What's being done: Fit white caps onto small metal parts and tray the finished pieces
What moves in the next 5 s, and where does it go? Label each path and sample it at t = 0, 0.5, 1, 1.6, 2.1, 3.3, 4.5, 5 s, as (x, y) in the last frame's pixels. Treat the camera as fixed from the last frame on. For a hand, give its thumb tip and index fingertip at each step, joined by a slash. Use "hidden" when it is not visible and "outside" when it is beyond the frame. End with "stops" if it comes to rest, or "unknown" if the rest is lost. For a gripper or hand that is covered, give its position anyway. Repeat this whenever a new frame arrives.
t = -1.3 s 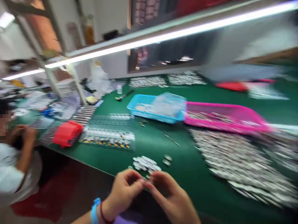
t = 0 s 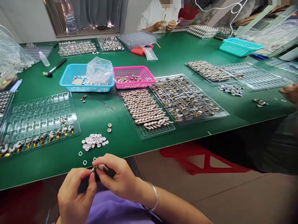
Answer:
small earbud part with white stem and orange tab: (98, 168) (97, 168) (96, 167) (100, 169) (101, 176) (107, 175) (110, 173) (109, 169)
left hand: (91, 175)/(93, 176) (92, 175)/(93, 177) (91, 174)/(93, 174) (92, 175)/(95, 175) (94, 181)/(97, 179) (96, 179)/(99, 180) (87, 161)/(83, 166) (84, 142)/(84, 142)
right hand: (99, 172)/(94, 168) (98, 171)/(98, 168) (95, 172)/(95, 165) (102, 172)/(99, 170) (105, 176)/(105, 180) (105, 178)/(108, 179) (107, 179)/(111, 176) (106, 171)/(110, 171)

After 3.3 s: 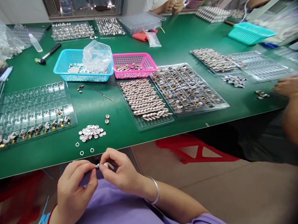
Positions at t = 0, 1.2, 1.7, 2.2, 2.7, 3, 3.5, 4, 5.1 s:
small earbud part with white stem and orange tab: (102, 166) (105, 164) (105, 160) (96, 160) (100, 164) (100, 161) (102, 161) (102, 162) (104, 171)
white round cap: hidden hidden (80, 132) (90, 150) (91, 158) (96, 161) (96, 163) (97, 164) (101, 172)
left hand: (92, 169)/(95, 170) (83, 152)/(79, 157) (79, 133)/(80, 134) (90, 157)/(88, 152) (93, 160)/(93, 156) (95, 164)/(97, 160) (96, 166)/(96, 162) (92, 170)/(89, 158) (93, 177)/(101, 179)
right hand: (101, 168)/(104, 169) (102, 169)/(106, 166) (102, 162)/(105, 161) (98, 163)/(98, 166) (102, 169)/(103, 172) (101, 164)/(102, 165) (99, 163)/(102, 164) (99, 166)/(103, 166) (101, 175)/(102, 172)

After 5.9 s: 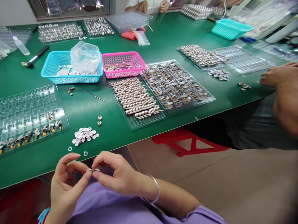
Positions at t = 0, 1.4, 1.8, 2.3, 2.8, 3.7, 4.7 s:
small earbud part with white stem and orange tab: (94, 170) (116, 142) (117, 140) (109, 150) (105, 152) (107, 156) (106, 157)
white round cap: (89, 170) (111, 141) (113, 140) (103, 151) (101, 154) (101, 158) (100, 158)
small round metal disc: (99, 123) (99, 123) (101, 133) (103, 150) (101, 154) (101, 158) (100, 158)
left hand: (90, 171)/(78, 157) (101, 133)/(100, 133) (101, 123)/(101, 123) (101, 155)/(103, 149) (100, 161)/(100, 154) (98, 164)/(101, 158) (99, 162)/(100, 157)
right hand: (94, 176)/(94, 173) (115, 144)/(115, 145) (116, 141)/(118, 143) (107, 152)/(110, 152) (104, 154)/(106, 156) (105, 159)/(108, 160) (105, 159)/(106, 160)

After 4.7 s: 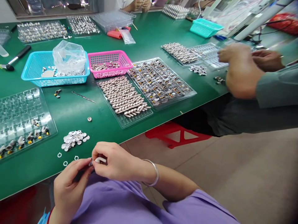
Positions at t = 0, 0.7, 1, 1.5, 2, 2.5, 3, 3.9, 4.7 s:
small earbud part with white stem and orange tab: (96, 161) (96, 163) (94, 162) (93, 170) (89, 170) (92, 172) stops
white round cap: (91, 164) (90, 167) (89, 168) (90, 172) (87, 170) hidden hidden hidden hidden
small round metal disc: (90, 164) hidden hidden hidden (87, 169) hidden hidden hidden hidden
left hand: (90, 167)/(91, 162) (88, 170)/(89, 165) (88, 172)/(88, 168) (90, 173)/(93, 171) (87, 171)/(87, 166) (92, 174)/(92, 168) (90, 174)/(91, 167) (86, 171)/(92, 168) (87, 169)/(85, 173)
right hand: (96, 164)/(97, 165) (95, 166)/(96, 167) (92, 169)/(94, 165) (90, 174)/(93, 170) (88, 171)/(89, 171) (94, 174)/(89, 171) (93, 173)/(90, 170) (92, 175)/(90, 172) (94, 177)/(91, 167)

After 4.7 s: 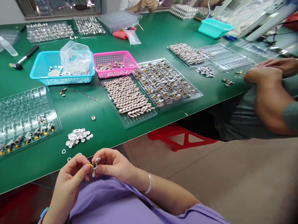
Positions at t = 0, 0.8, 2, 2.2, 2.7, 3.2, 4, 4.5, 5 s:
small earbud part with white stem and orange tab: (95, 166) (95, 175) (92, 170) (92, 171) (92, 168) stops
left hand: (90, 164)/(89, 169) (96, 170)/(89, 174) (92, 175)/(93, 171) (91, 175)/(93, 171) (92, 173)/(90, 168) (93, 172)/(92, 169) (93, 173)/(96, 169) (92, 172)/(92, 164) (92, 172)/(93, 164)
right hand: (98, 173)/(94, 163) (95, 183)/(96, 171) (93, 172)/(95, 172) (93, 172)/(96, 173) (96, 170)/(96, 171) (97, 168)/(97, 170) (93, 170)/(99, 164) (96, 172)/(96, 167) (94, 168)/(95, 169)

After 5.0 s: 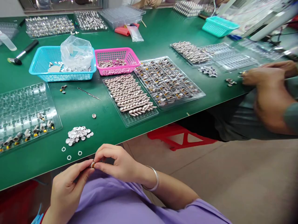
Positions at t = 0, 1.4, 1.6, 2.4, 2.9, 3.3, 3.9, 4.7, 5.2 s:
small earbud part with white stem and orange tab: (94, 165) (94, 164) (92, 165) (94, 164) (93, 164) (93, 166) (94, 168) (94, 173) (96, 174)
white round cap: (93, 165) (93, 164) (92, 165) (93, 164) hidden hidden hidden (93, 172) (95, 174)
left hand: (91, 170)/(93, 162) (93, 169)/(93, 163) (92, 170)/(94, 164) (92, 170)/(93, 163) (92, 170)/(94, 163) (90, 169)/(92, 165) (92, 173)/(95, 168) (95, 173)/(95, 191) (93, 174)/(93, 196)
right hand: (94, 166)/(95, 167) (98, 165)/(95, 166) (97, 165)/(93, 167) (98, 164)/(96, 167) (96, 164)/(98, 167) (96, 175)/(93, 164) (97, 170)/(95, 171) (98, 177)/(96, 175) (100, 176)/(95, 177)

